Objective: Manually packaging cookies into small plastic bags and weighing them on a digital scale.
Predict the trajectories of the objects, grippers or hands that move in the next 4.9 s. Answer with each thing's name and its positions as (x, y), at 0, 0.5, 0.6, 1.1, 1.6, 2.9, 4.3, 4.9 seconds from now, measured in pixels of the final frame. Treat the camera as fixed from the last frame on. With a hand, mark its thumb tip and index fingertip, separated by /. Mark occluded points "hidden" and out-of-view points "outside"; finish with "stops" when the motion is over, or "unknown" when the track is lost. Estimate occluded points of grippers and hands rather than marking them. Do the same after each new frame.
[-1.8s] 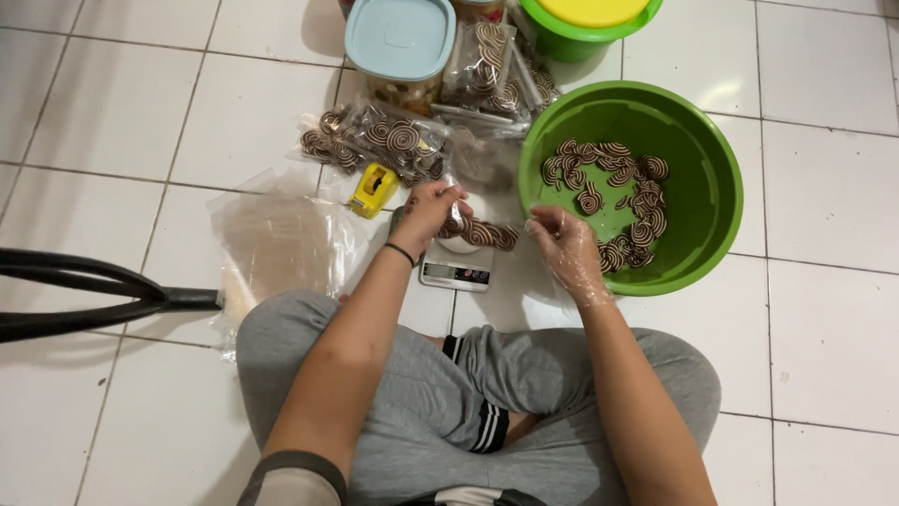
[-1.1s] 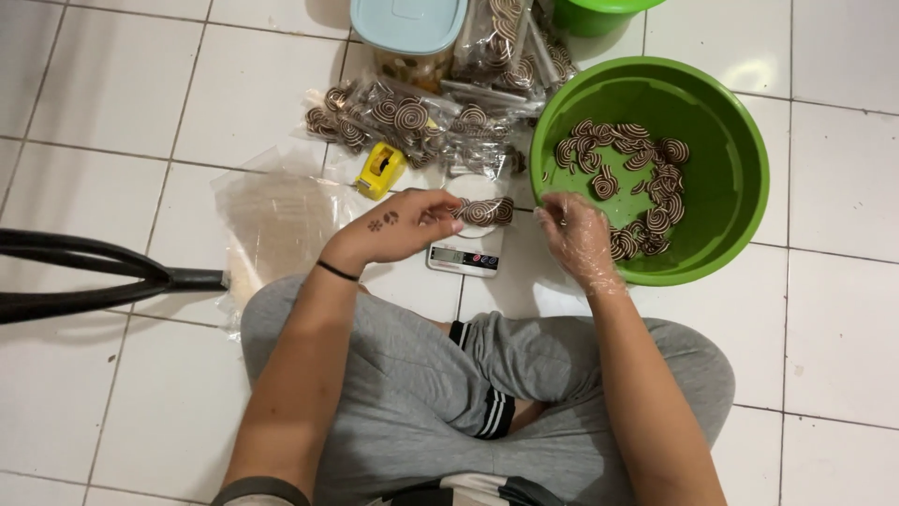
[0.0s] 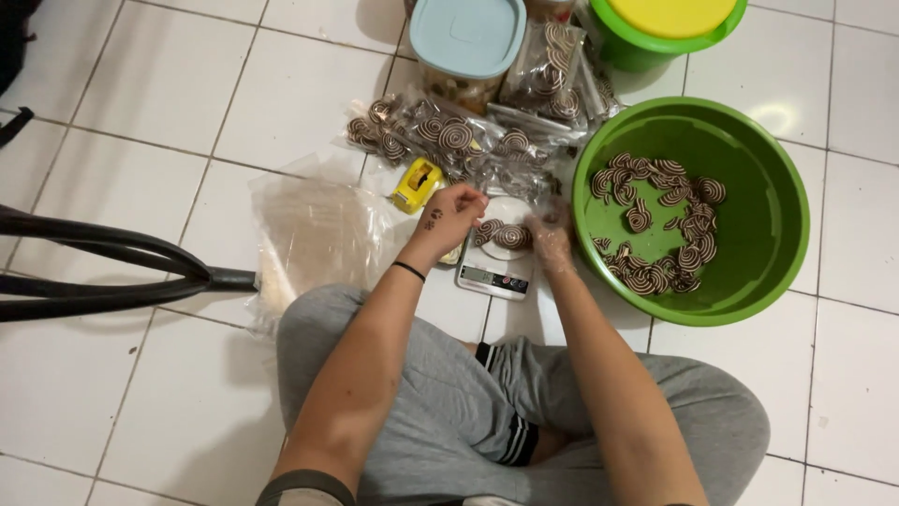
clear plastic bag of spiral cookies: (503, 231) (506, 211) (515, 211) (492, 225) (493, 220) (415, 169) (493, 225) (493, 227)
left hand: (483, 202)/(484, 201) (464, 191)/(460, 198) (478, 193)/(477, 211) (482, 194)/(478, 196) (482, 191)/(480, 185) (388, 134)/(390, 142) (485, 190)/(485, 198) (495, 189)/(492, 200)
right hand: (521, 213)/(542, 210) (529, 221)/(540, 222) (536, 221)/(548, 226) (581, 265)/(542, 208) (598, 225)/(581, 233) (443, 241)/(450, 220) (553, 256)/(521, 235) (524, 268)/(492, 235)

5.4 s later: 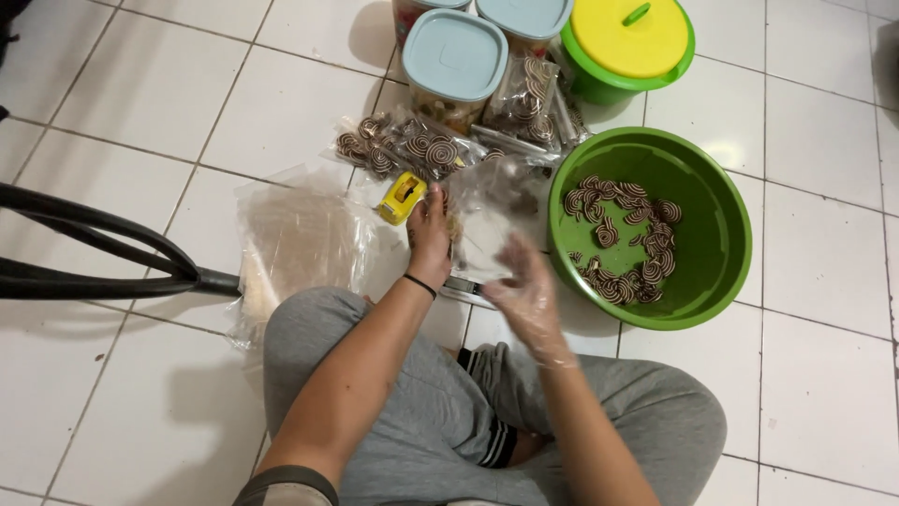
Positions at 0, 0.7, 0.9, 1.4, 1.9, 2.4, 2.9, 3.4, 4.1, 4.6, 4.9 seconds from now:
clear plastic bag of spiral cookies: (475, 231) (543, 267) (542, 266) (545, 267) (531, 273) (539, 272) (535, 281) stops
left hand: (436, 185)/(448, 200) (529, 241)/(530, 256) (529, 239)/(530, 242) (518, 235)/(528, 238) (502, 236)/(517, 242) (511, 253)/(518, 240) (517, 259)/(528, 256) (514, 253)/(522, 245) (511, 247)/(518, 238) (515, 260)/(520, 258) (510, 253)/(521, 248)
right hand: (487, 272)/(510, 231) (608, 233)/(597, 236) (583, 244)/(575, 247) (577, 248)/(575, 240) (578, 264)/(573, 256) (557, 275)/(564, 238) (539, 280)/(539, 277) (563, 264)/(560, 265) (570, 266)/(572, 254) (545, 278)/(547, 262) (559, 264)/(555, 264)

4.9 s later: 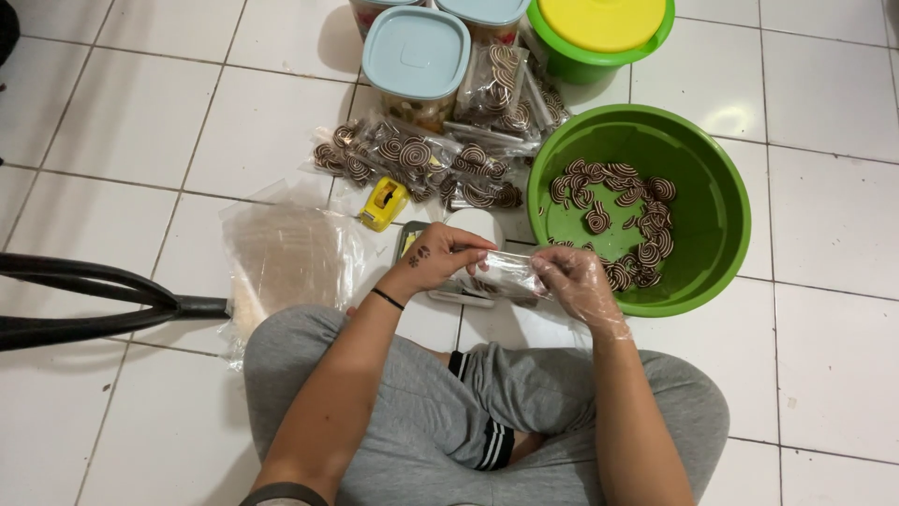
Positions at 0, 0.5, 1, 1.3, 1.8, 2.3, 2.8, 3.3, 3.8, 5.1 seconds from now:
clear plastic bag of spiral cookies: (506, 275) (507, 261) (508, 262) (502, 268) (506, 269) (500, 276) (497, 288) (480, 289) (478, 285) (382, 250)
left hand: (481, 256)/(492, 250) (473, 249)/(489, 241) (477, 248)/(486, 240) (467, 244)/(481, 236) (475, 252)/(483, 246) (482, 259)/(491, 251) (483, 268)/(492, 270) (463, 273)/(470, 272) (464, 264)/(474, 262) (372, 221)/(375, 226)
right hand: (532, 262)/(529, 263) (549, 260)/(539, 251) (542, 262)/(541, 254) (548, 259)/(542, 253) (538, 262)/(541, 252) (520, 274)/(524, 262) (515, 284)/(516, 278) (500, 292)/(499, 283) (495, 278)/(497, 269) (375, 253)/(373, 247)

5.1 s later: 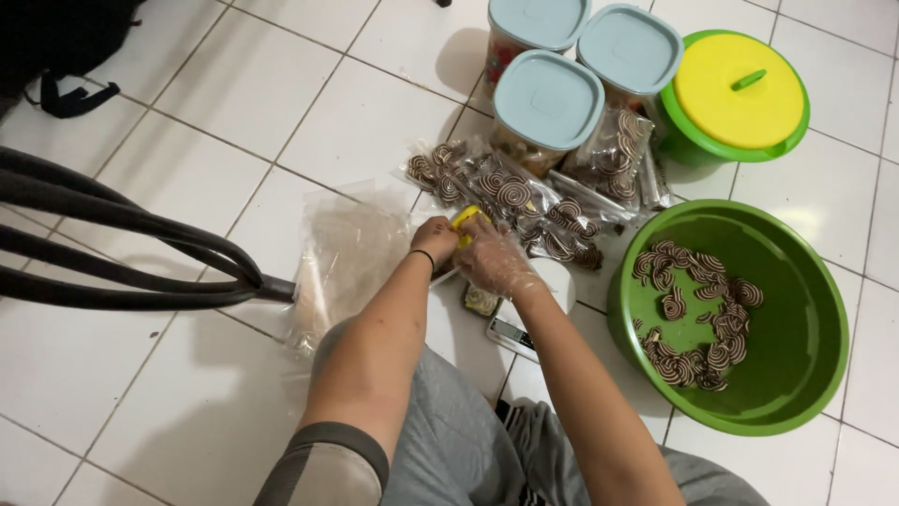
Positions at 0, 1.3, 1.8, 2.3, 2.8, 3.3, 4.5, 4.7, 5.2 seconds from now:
clear plastic bag of spiral cookies: (452, 263) (452, 266) (500, 267) (594, 314) (597, 314) (604, 326) (592, 341) (592, 343) (594, 328)
left hand: (451, 232)/(451, 236) (437, 236)/(434, 238) (490, 211)/(492, 194) (584, 310)/(580, 251) (595, 307)/(573, 247) (601, 317)/(588, 303) (591, 320)/(596, 323) (591, 318)/(600, 319) (582, 300)/(600, 298)
right hand: (460, 272)/(458, 265) (460, 246)/(464, 244) (513, 261)/(507, 254) (611, 314)/(619, 293) (611, 315)/(621, 292) (613, 322)/(624, 303) (605, 336)/(603, 331) (607, 334)/(604, 332) (632, 334)/(624, 319)

